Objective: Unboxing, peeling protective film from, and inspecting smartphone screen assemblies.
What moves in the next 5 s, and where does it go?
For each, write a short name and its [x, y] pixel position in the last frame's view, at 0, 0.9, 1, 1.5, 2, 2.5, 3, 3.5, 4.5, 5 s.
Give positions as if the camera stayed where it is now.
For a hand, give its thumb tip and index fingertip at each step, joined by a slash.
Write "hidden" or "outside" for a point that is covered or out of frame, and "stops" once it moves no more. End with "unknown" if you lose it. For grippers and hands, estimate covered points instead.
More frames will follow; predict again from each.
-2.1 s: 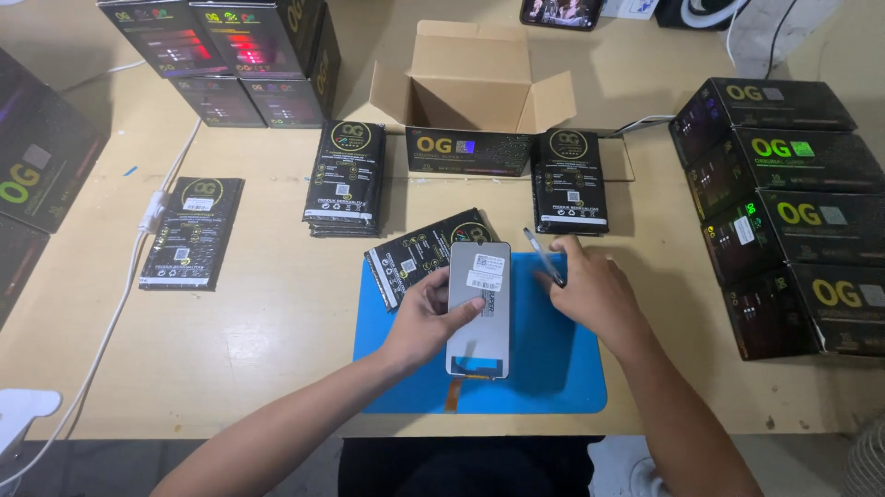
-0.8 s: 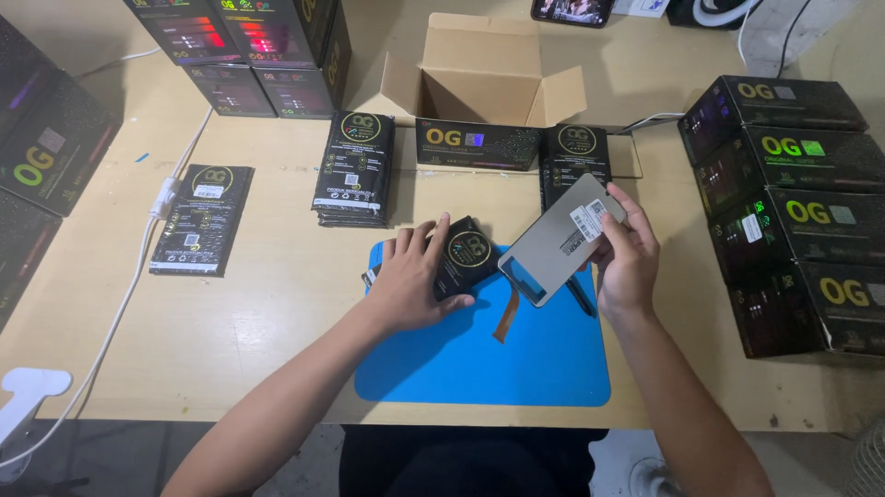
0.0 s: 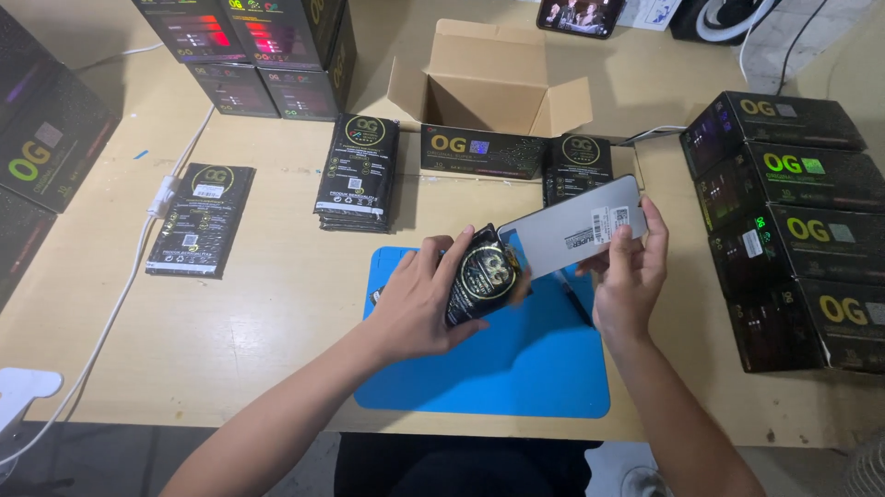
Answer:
black OG screen pouch: [454, 286] [490, 266] [479, 246] [337, 150] [364, 161] stops
black OG screen pouch: [579, 170] [579, 170] [579, 170] [579, 170] [579, 170] [579, 170] [614, 170] [459, 269] [458, 274] [448, 292]
phone screen assembly with printed protective film: hidden hidden hidden hidden hidden hidden hidden hidden [579, 238] [516, 249]
left hand: [481, 327]/[470, 226] [455, 282]/[464, 220] [445, 266]/[446, 210] [352, 178]/[296, 136] [363, 174]/[336, 150] [356, 177]/[347, 158] [448, 259]/[445, 218] [478, 317]/[443, 216] [469, 312]/[471, 234] [477, 275]/[478, 240]
right hand: [630, 233]/[645, 202] [552, 259]/[554, 224] [571, 250]/[567, 217] [636, 227]/[621, 215] [631, 223]/[618, 215] [596, 223]/[613, 217] [633, 242]/[652, 225] [482, 352]/[476, 315] [660, 227]/[631, 229] [583, 238]/[568, 233]

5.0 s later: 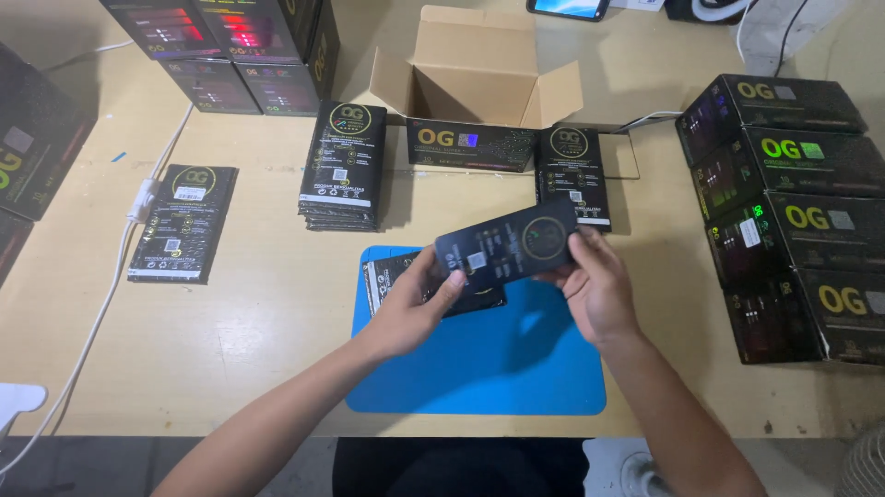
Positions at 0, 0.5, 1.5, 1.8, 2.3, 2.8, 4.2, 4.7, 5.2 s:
phone screen assembly with printed protective film: [507, 246] [473, 248] [471, 244] [466, 243] [458, 268] [453, 273] [456, 261] [474, 310] [474, 308]
left hand: [467, 275]/[469, 238] [435, 248]/[446, 231] [437, 282]/[450, 263] [435, 287]/[447, 262] [415, 303]/[428, 279] [407, 305]/[427, 268] [418, 292]/[441, 240] [441, 307]/[456, 311] [439, 264]/[469, 271]
right hand: [576, 232]/[562, 227] [533, 259]/[540, 260] [527, 318]/[538, 323] [552, 291]/[554, 294] [540, 325]/[543, 325] [526, 346]/[536, 343] [530, 317]/[536, 314] [552, 258]/[548, 275] [563, 275]/[569, 294]

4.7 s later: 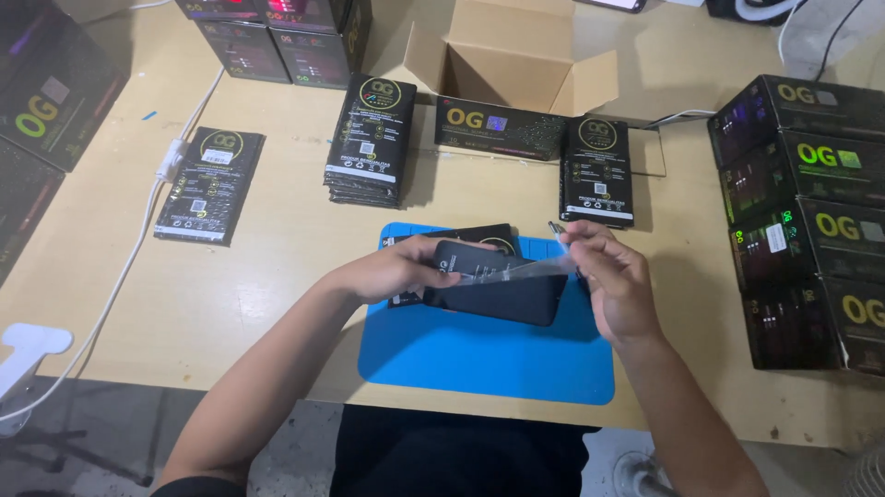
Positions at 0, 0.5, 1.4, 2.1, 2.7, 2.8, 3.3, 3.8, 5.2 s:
phone screen assembly with printed protective film: [495, 286] [494, 284] [497, 274] [499, 245] [508, 233] [510, 231] [515, 227] [513, 226] [517, 274]
left hand: [462, 279]/[477, 285] [465, 237]/[492, 247] [447, 252]/[462, 257] [462, 230]/[474, 242] [463, 229]/[489, 229] [472, 230]/[495, 223] [469, 239]/[498, 220] [465, 238]/[496, 219] [485, 269]/[503, 299]
right hand: [575, 242]/[569, 259] [584, 259]/[588, 279] [586, 244]/[580, 262] [584, 238]/[579, 248] [514, 277]/[518, 243] [487, 302]/[487, 262] [496, 289]/[486, 257] [569, 234]/[554, 208] [534, 265]/[528, 232]

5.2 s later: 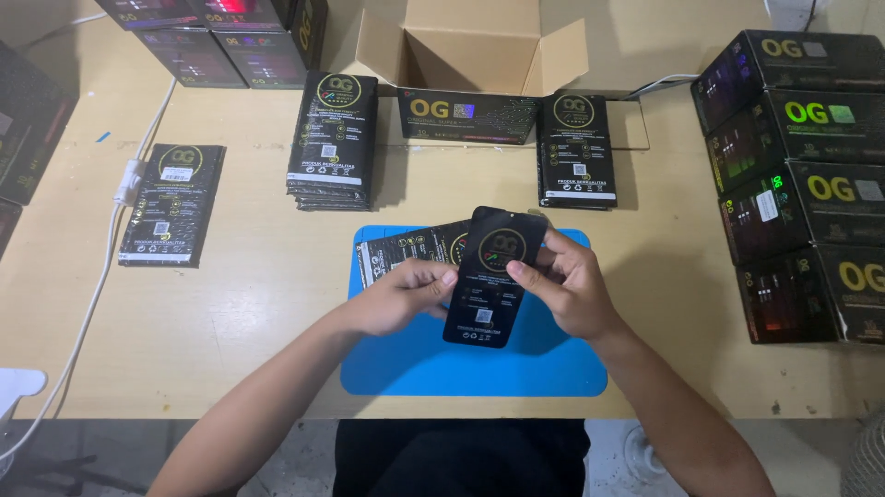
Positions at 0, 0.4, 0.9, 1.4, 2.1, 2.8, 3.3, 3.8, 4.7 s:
phone screen assembly with printed protective film: [494, 276] [469, 295] [473, 304] [470, 313] [468, 319] [444, 260] [452, 262] [449, 260] [459, 280]
left hand: [458, 274]/[481, 303] [478, 266]/[480, 270] [448, 257]/[471, 292] [448, 261]/[463, 302] [451, 247]/[463, 297] [433, 242]/[443, 242] [435, 248]/[444, 251] [435, 250]/[446, 252] [449, 257]/[458, 268]
right hand: [510, 265]/[502, 230] [483, 285]/[475, 259] [488, 289]/[475, 262] [485, 299]/[473, 273] [473, 302]/[460, 283] [495, 274]/[490, 227] [496, 267]/[480, 291] [480, 283]/[478, 297] [511, 265]/[488, 292]

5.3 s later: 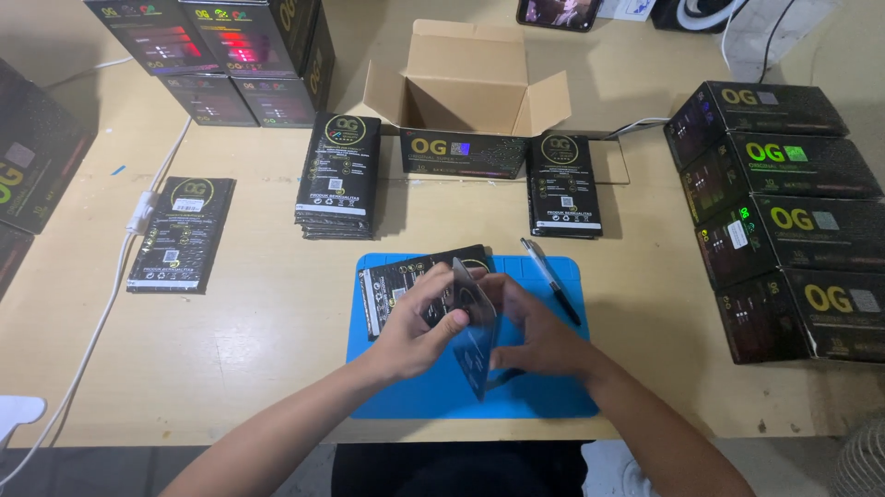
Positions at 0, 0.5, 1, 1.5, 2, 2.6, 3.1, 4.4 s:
phone screen assembly with printed protective film: [474, 327] [466, 308] [449, 252] [465, 257] [492, 232] [485, 237] [482, 237] [556, 189]
left hand: [475, 309]/[485, 269] [454, 286]/[475, 257] [423, 265]/[438, 248] [467, 309]/[456, 241] [489, 318]/[492, 326] [482, 318]/[494, 350] [495, 324]/[491, 330] [502, 361]/[512, 350]
right hand: [475, 368]/[465, 289] [456, 311]/[470, 310] [468, 316]/[474, 326] [477, 311]/[479, 332] [493, 297]/[495, 323] [500, 295]/[505, 320] [484, 297]/[490, 327] [555, 241]/[554, 270]

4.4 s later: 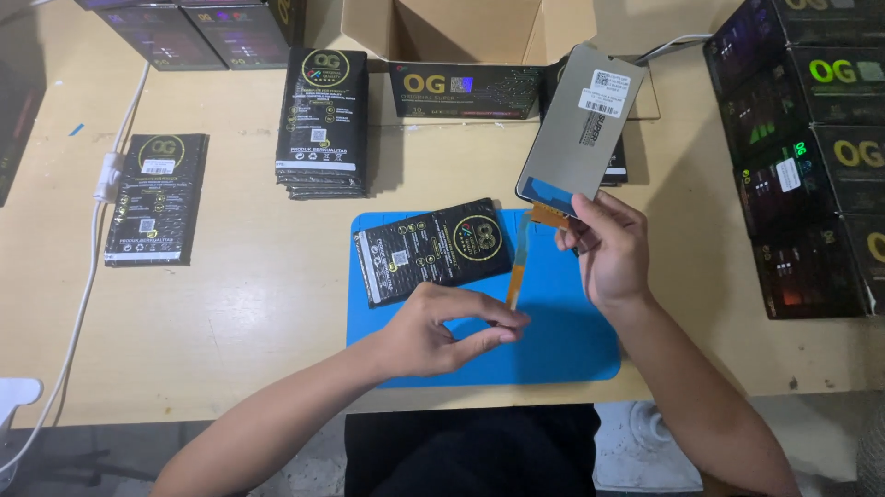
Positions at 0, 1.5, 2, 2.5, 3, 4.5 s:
phone screen assembly with printed protective film: [579, 130] [468, 225] [478, 227] [502, 206] [464, 241] [461, 211]
left hand: [519, 337]/[530, 326] [481, 278]/[500, 268] [497, 281]/[505, 273] [479, 285]/[496, 285] [478, 271]/[466, 275] [442, 257]/[420, 177]
right hand: [577, 193]/[575, 227] [507, 249]/[528, 288] [509, 251]/[487, 281] [493, 301]/[506, 282] [468, 341]/[466, 231] [497, 277]/[506, 212]

